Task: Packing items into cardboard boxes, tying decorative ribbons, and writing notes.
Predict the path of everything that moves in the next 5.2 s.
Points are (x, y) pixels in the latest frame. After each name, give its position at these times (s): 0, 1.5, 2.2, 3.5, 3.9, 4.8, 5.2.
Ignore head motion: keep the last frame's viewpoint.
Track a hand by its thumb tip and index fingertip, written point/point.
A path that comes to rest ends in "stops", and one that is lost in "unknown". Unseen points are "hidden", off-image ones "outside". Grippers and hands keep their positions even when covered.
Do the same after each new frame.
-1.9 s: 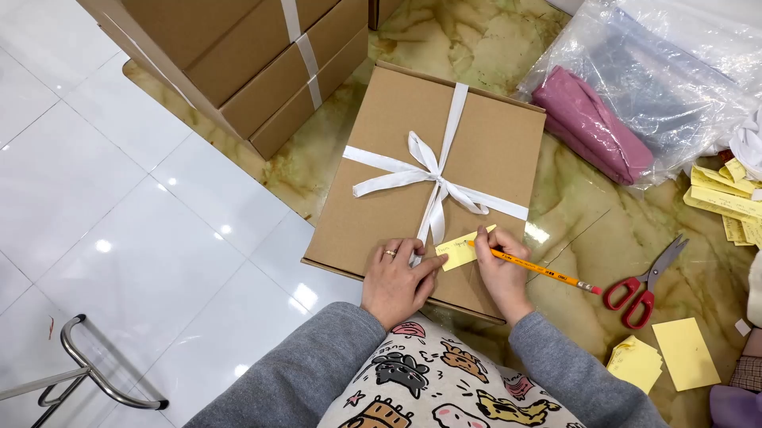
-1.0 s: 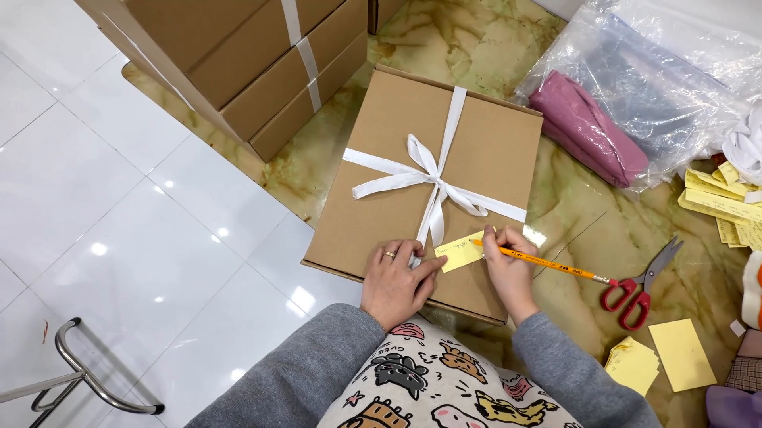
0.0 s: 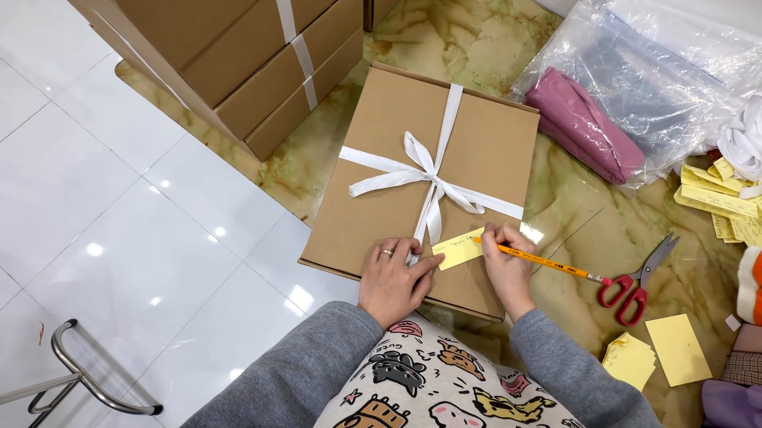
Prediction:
orange pencil: (543, 262) (533, 279) (534, 268) (535, 270) (536, 273) stops
left hand: (429, 271)/(439, 262) (447, 275)/(452, 267) (442, 277)/(451, 265) stops
right hand: (491, 227)/(496, 253) (474, 235)/(490, 241) (478, 235)/(487, 262) (482, 235)/(490, 261) (483, 233)/(490, 261) (490, 234)/(494, 261) (490, 236)/(495, 262)

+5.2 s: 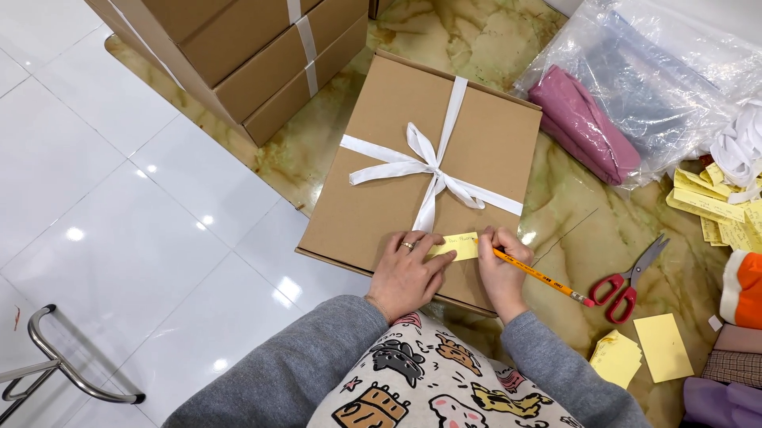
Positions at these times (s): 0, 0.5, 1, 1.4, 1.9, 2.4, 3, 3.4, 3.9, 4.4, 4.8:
orange pencil: (535, 273) (534, 268) (563, 267) (518, 271) (511, 269) (510, 271) (518, 274) stops
left hand: (440, 270)/(449, 258) (440, 271)/(450, 259) (415, 258)/(417, 240) (439, 266)/(433, 245) stops
right hand: (490, 232)/(494, 257) (482, 228)/(487, 255) (501, 218)/(506, 236) (455, 240)/(467, 266) (451, 247)/(466, 274) (450, 245)/(465, 273) (461, 241)/(472, 270) (458, 242)/(471, 270) (461, 242)/(473, 270) stops

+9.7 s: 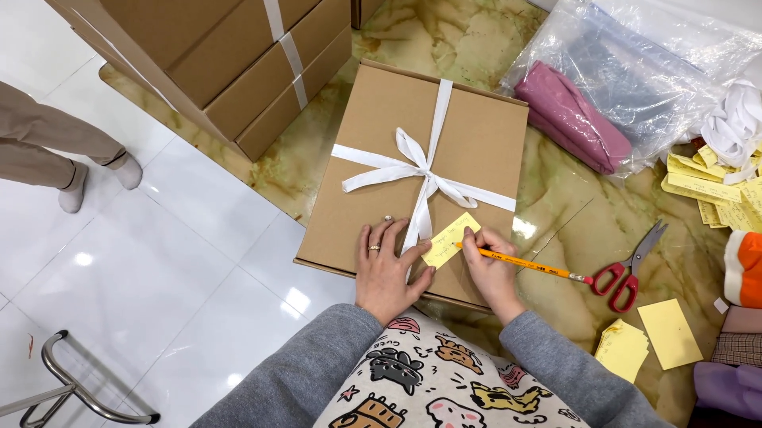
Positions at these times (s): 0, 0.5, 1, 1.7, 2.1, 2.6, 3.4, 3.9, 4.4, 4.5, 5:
orange pencil: (524, 263) (522, 263) (523, 264) (525, 268) (534, 256) (534, 257) (531, 258) (531, 260) (596, 250) (595, 240) (564, 237)
yellow paper note: (451, 240) (450, 240) (452, 240) (451, 240) (450, 240) (449, 240) (451, 239) (451, 239) (446, 240) (447, 241) (454, 256)
right hand: (470, 231)/(479, 257) (472, 230)/(480, 257) (475, 230)/(482, 257) (479, 230)/(485, 259) (477, 228)/(484, 252) (480, 228)/(486, 252) (480, 226)/(486, 251) (484, 225)/(490, 251) (536, 220)/(532, 238) (547, 237)/(544, 255) (544, 251)/(559, 244)

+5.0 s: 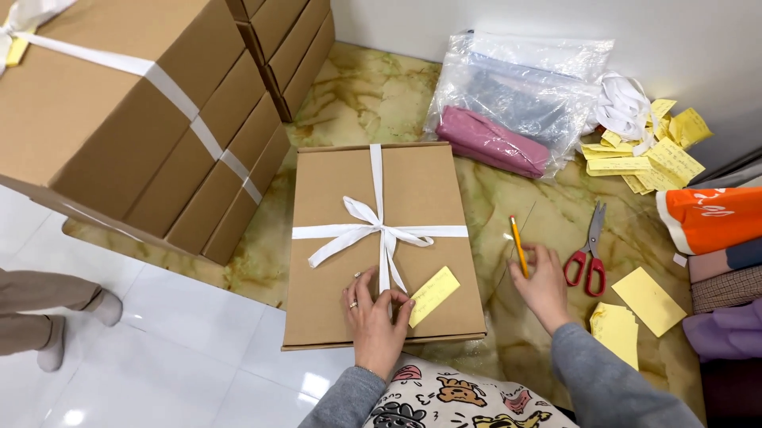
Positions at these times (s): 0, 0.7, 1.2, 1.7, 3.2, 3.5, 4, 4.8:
orange pencil: (519, 246) (555, 249) (555, 249) (555, 249) (555, 249) (555, 249) (555, 249) hidden
yellow paper note: (431, 295) (437, 189) (449, 176) (454, 181) (389, 218) (408, 190) (408, 23) outside
cardboard box with white ribbon bow: (380, 241) (380, 241) (380, 241) (380, 241) (391, 229) (412, 205) (404, 34) outside
left hand: (409, 300)/(401, 305) (398, 270)/(375, 267) (402, 250)/(380, 225) (428, 281)/(418, 273) (312, 309)/(318, 309) (329, 294)/(327, 291) (266, 244)/(270, 208) outside
right hand: (511, 262)/(522, 251) (454, 178)/(456, 185) (469, 163)/(469, 168) (477, 172)/(477, 176) (482, 247)/(470, 257) (514, 247)/(505, 245) (599, 150)/(568, 132) outside

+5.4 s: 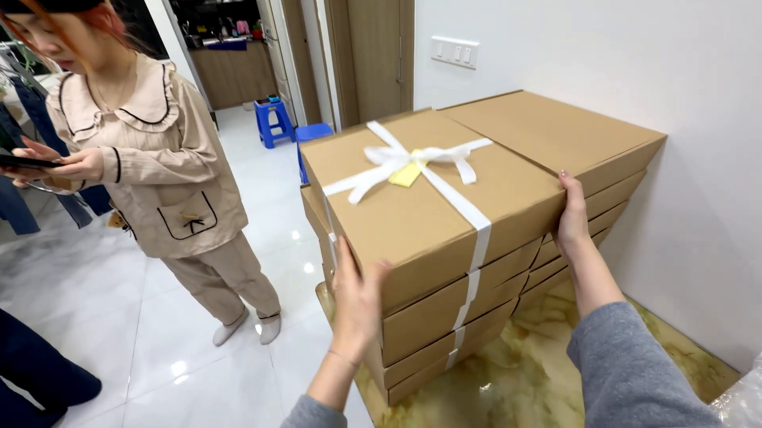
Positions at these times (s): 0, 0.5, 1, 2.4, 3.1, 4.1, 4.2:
cardboard box with white ribbon bow: (423, 190) (414, 194) (406, 183) stops
plain cardboard box: (550, 133) (550, 133) (550, 133) (522, 122) (545, 132) outside outside
left hand: (389, 249)/(343, 224) (414, 268)/(349, 236) (431, 280)/(370, 224) (553, 293)/(559, 287) (551, 282)/(560, 277) (469, 388)/(451, 380) (453, 394)/(436, 388)
right hand: (561, 169)/(547, 173) (549, 169)/(546, 171) (580, 176)/(560, 200) (565, 156)/(577, 177) (640, 168)/(617, 195) outside outside

